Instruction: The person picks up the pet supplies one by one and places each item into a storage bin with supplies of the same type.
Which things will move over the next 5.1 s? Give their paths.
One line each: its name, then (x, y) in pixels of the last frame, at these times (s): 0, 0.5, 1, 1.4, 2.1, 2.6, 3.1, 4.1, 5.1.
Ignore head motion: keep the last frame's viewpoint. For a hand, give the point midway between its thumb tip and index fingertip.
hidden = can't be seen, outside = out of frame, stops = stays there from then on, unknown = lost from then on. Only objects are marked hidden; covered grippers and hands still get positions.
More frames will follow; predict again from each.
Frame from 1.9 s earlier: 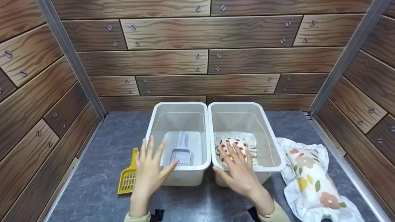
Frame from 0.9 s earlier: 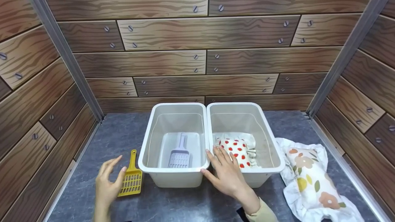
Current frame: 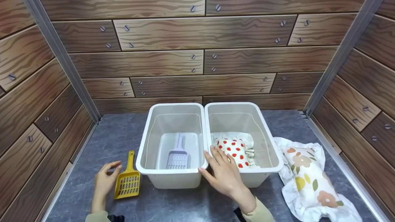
left hand: (129, 165) (130, 163) (131, 162) (133, 162) (137, 160) (138, 159) (140, 160) (139, 159) (135, 157)

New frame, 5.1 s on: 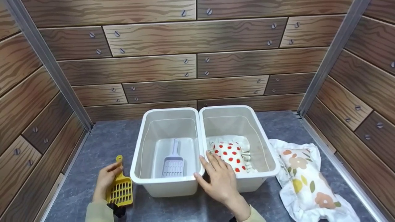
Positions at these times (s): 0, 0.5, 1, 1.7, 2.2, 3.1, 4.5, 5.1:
yellow litter scoop: (120, 183) (116, 179) (112, 177) (108, 178) (105, 177) (96, 175) (99, 163) (101, 160)
left hand: (129, 165) (121, 162) (116, 161) (112, 162) (108, 160) (100, 156) (101, 145) (101, 141)

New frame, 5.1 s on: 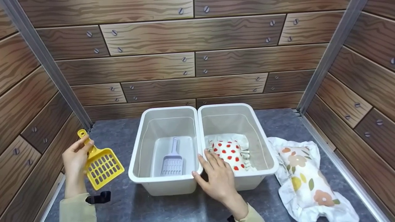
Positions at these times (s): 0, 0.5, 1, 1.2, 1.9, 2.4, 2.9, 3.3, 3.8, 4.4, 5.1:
yellow litter scoop: (99, 159) (101, 155) (104, 151) (106, 149) (113, 147) (118, 146) (122, 145) (125, 143) (129, 140) (133, 137) (138, 135)
left hand: (100, 140) (103, 136) (105, 131) (107, 130) (116, 126) (121, 125) (125, 124) (129, 123) (133, 120) (137, 117) (143, 115)

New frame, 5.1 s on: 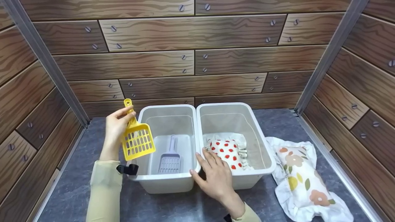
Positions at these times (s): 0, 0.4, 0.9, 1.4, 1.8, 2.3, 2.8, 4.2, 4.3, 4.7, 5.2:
yellow litter scoop: (136, 133) (138, 131) (144, 130) (148, 128) (152, 128) (157, 128) (159, 129) (164, 130) (165, 131) (165, 133) (166, 136)
left hand: (141, 112) (144, 112) (150, 111) (155, 110) (160, 110) (166, 112) (169, 112) (174, 115) (174, 116) (176, 118) (178, 122)

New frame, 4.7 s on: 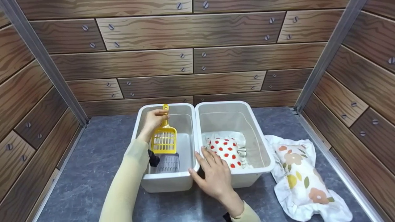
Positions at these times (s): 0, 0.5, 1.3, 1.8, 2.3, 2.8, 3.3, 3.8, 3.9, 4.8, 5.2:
yellow litter scoop: (164, 132) (165, 135) (167, 139) (167, 140) (168, 142) (169, 145) (169, 148) (169, 150) stops
left hand: (175, 117) (176, 120) (179, 126) (178, 128) (179, 131) (179, 134) (179, 137) (179, 138) (179, 138) stops

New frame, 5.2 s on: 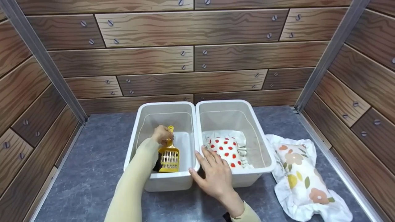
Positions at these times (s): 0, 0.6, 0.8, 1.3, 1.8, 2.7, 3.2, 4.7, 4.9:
left hand: (179, 140) (179, 142) (179, 142) (179, 141) (176, 137) (175, 137) (174, 135) (173, 122) (172, 117)

